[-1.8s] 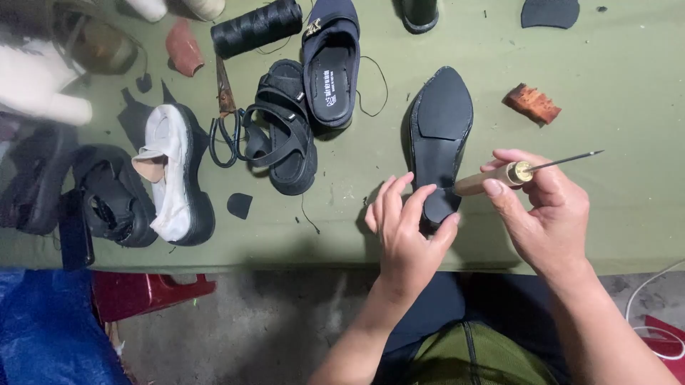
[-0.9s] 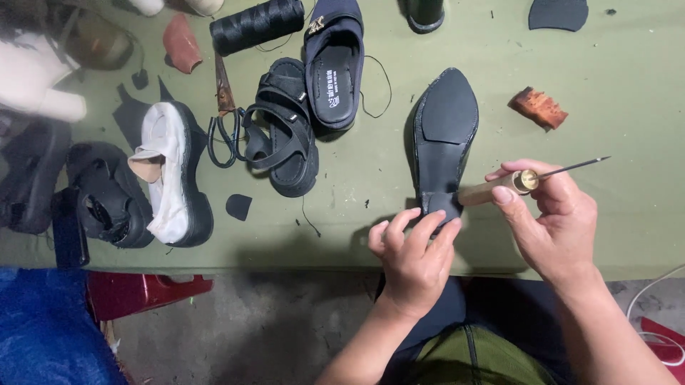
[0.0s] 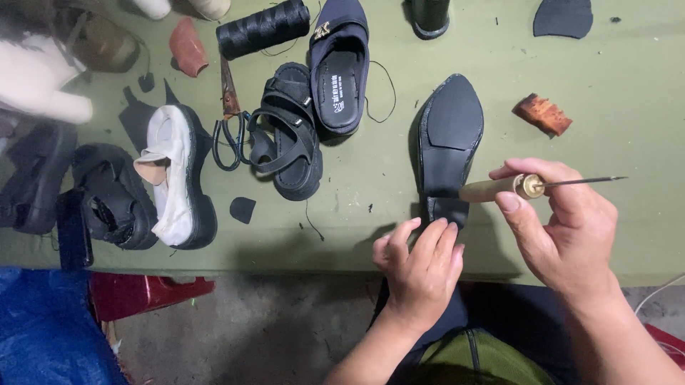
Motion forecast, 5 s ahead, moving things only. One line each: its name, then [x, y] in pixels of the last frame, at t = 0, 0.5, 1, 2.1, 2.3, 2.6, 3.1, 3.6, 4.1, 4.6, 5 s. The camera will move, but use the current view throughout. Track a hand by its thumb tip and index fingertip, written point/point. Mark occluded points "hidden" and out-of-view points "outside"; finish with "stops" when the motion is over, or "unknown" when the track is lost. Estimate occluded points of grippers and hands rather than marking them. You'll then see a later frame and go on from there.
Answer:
wooden-handled awl: [524, 186] [479, 186] [467, 189] [492, 173] [469, 183] [476, 187] [481, 197] [512, 185] [513, 176] [463, 197] [462, 193]
left hand: [455, 238]/[453, 226] [459, 246]/[455, 231] [457, 247]/[451, 232] [457, 247]/[453, 230] [456, 250]/[453, 234] [456, 248]/[453, 233] [458, 253]/[455, 235] [459, 252]/[450, 233] [438, 245]/[425, 225] [449, 247]/[450, 233] [449, 249]/[446, 234]
right hand: [502, 193]/[511, 164] [465, 196]/[469, 172] [451, 201]/[457, 176] [478, 181]/[483, 154] [456, 194]/[460, 167] [468, 192]/[466, 162] [472, 208]/[473, 174] [500, 195]/[513, 158] [503, 183]/[514, 160] [455, 206]/[457, 183] [456, 202]/[457, 177]

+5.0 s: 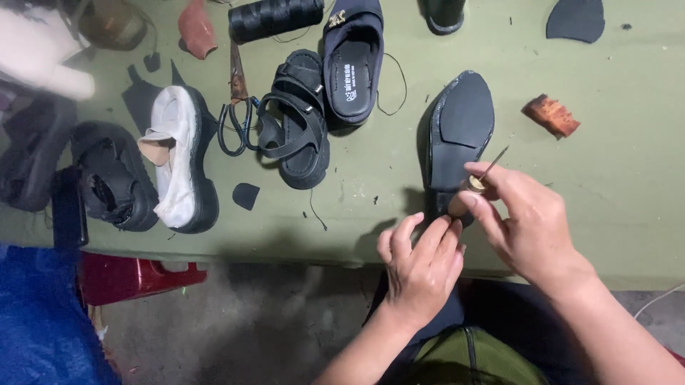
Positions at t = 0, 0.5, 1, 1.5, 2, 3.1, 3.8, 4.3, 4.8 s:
wooden-handled awl: [474, 184] [477, 187] [521, 190] [496, 188] [469, 176] [519, 167] [533, 171] [504, 181] [517, 175]
left hand: [458, 239]/[456, 224] [455, 239]/[456, 227] [455, 241]/[457, 225] [460, 240]/[458, 225] [457, 239]/[456, 229] [454, 239]/[450, 222] [468, 223]/[447, 195] [470, 224]/[442, 192] [471, 266]/[455, 239]
right hand: [467, 193]/[469, 168] [469, 195]/[475, 171] [511, 200]/[522, 172] [485, 197]/[494, 169] [462, 187]/[464, 159] [504, 176]/[522, 144] [521, 183]/[537, 151] [495, 190]/[506, 162] [511, 181]/[520, 158]

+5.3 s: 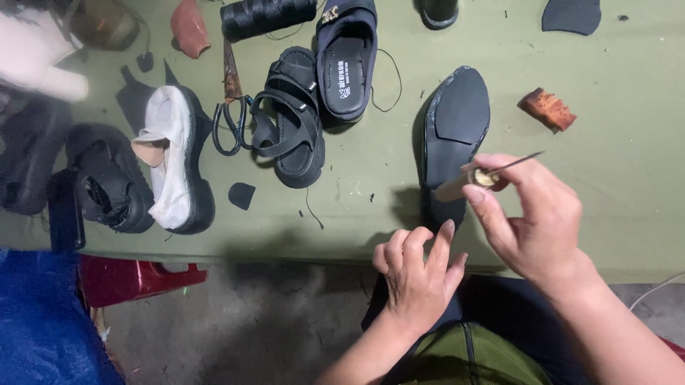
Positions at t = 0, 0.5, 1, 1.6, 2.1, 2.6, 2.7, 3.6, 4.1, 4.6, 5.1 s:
wooden-handled awl: [482, 178] [467, 174] [514, 178] [459, 172] [520, 167] [533, 176] [491, 179] [453, 169] [572, 97] [573, 100] [557, 98]
pointed black rubber sole pad: [462, 109] [462, 109] [462, 109] [462, 109] [462, 109] [462, 109] [462, 109] [462, 109] [462, 109] [477, 104] [471, 104]
left hand: [463, 250]/[448, 225] [459, 249]/[452, 228] [456, 249]/[453, 228] [455, 250]/[451, 229] [454, 248]/[450, 228] [459, 245]/[457, 219] [464, 250]/[457, 221] [467, 255]/[454, 219] [471, 214]/[461, 190] [487, 137]/[469, 104] [478, 125]/[459, 99]
right hand: [471, 185]/[483, 163] [461, 186]/[464, 159] [499, 188]/[521, 159] [449, 188]/[457, 155] [503, 182]/[530, 148] [513, 189]/[542, 158] [478, 192]/[492, 162] [444, 188]/[450, 154] [559, 108]/[573, 87] [559, 111]/[571, 90] [543, 112]/[559, 82]

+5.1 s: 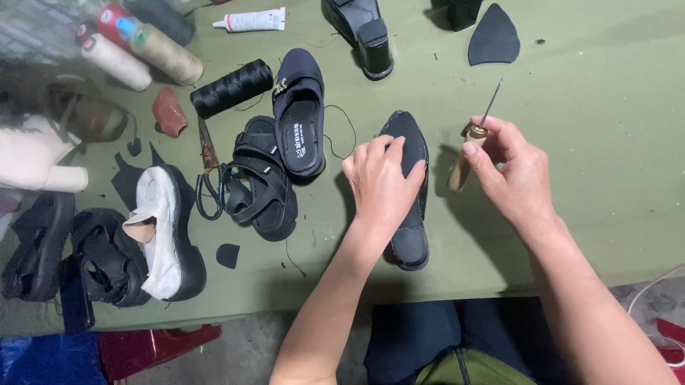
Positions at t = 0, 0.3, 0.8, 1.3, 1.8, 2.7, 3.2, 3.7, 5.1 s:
wooden-handled awl: [476, 135] [457, 154] [452, 197] [447, 212] [448, 223] [431, 149] [430, 145] [439, 135] [433, 135]
left hand: [419, 165]/[399, 143] [424, 162]/[401, 138] [412, 169]/[406, 147] [410, 168]/[404, 145] [404, 169]/[400, 146] [402, 164]/[388, 133] [403, 166]/[389, 129] [406, 184]/[400, 109] [392, 168]/[394, 147]
right hand: [467, 148]/[475, 120] [451, 164]/[455, 139] [457, 202]/[445, 186] [455, 221]/[444, 203] [455, 230]/[445, 218] [435, 155]/[432, 141] [437, 153]/[433, 140] [443, 143]/[440, 128] [442, 140]/[436, 135]

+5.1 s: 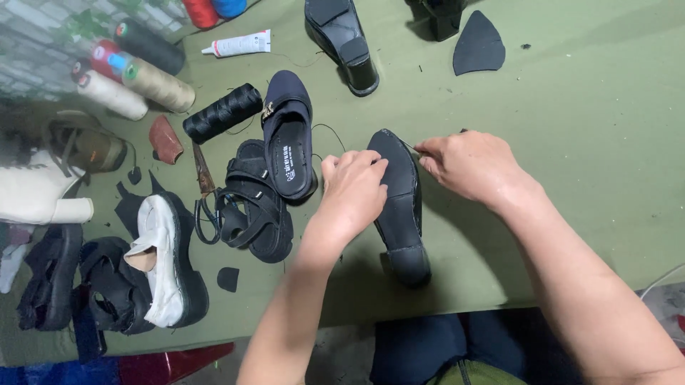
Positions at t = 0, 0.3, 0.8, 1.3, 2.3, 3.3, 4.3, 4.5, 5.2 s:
wooden-handled awl: [420, 154] [432, 166] [446, 208] [442, 234] [411, 104] [373, 132] [354, 109] [369, 111] [389, 176]
black pointed block-heel shoe: [398, 206] [399, 206] [400, 209] [397, 212] [390, 209] [374, 213] [383, 217] [383, 217] [385, 225]
pointed black rubber sole pad: [396, 166] [397, 166] [397, 169] [389, 173] [374, 175] [346, 183] [358, 184] [358, 185] [361, 192]
left hand: [381, 187]/[383, 166] [381, 188]/[383, 169] [379, 188]/[382, 170] [375, 185]/[384, 181] [349, 173]/[354, 143] [359, 215]/[368, 196] [350, 231]/[377, 196] [353, 229]/[378, 199] [349, 220]/[373, 198]
right hand: [428, 159]/[423, 152] [435, 172]/[431, 168] [455, 215]/[447, 203] [449, 241]/[440, 224] [410, 120]/[417, 88] [370, 154]/[364, 117] [352, 120]/[341, 94] [367, 124]/[362, 97] [383, 186]/[378, 158]

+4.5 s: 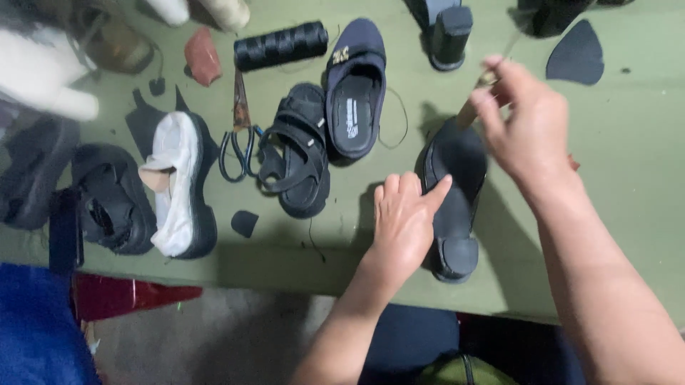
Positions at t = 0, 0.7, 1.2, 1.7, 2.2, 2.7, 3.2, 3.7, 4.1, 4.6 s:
wooden-handled awl: [487, 81] [495, 155] [469, 157] [510, 140] [508, 116] [507, 85] [532, 142] [511, 164] [555, 118] [520, 92]
black pointed block-heel shoe: [455, 199] [455, 207] [459, 206] [459, 206] [469, 207] [465, 206] [463, 205] stops
pointed black rubber sole pad: [458, 156] [459, 164] [463, 163] [463, 163] [479, 160] [475, 162] [477, 160] [471, 166] stops
left hand: [410, 204]/[449, 179] [408, 193]/[444, 177] [391, 214]/[408, 189] [402, 215]/[417, 188] [450, 192]/[468, 177] [443, 196]/[460, 185] [439, 195]/[458, 187] [432, 197]/[453, 187] [417, 204]/[452, 185] [437, 202]/[456, 189]
right hand: [478, 94]/[484, 63] [483, 164]/[489, 133] [455, 172]/[464, 136] [492, 153]/[507, 116] [490, 129]/[502, 99] [491, 98]/[507, 62] [514, 154]/[529, 119] [497, 178]/[510, 143] [543, 130]/[565, 92] [503, 105]/[523, 68]

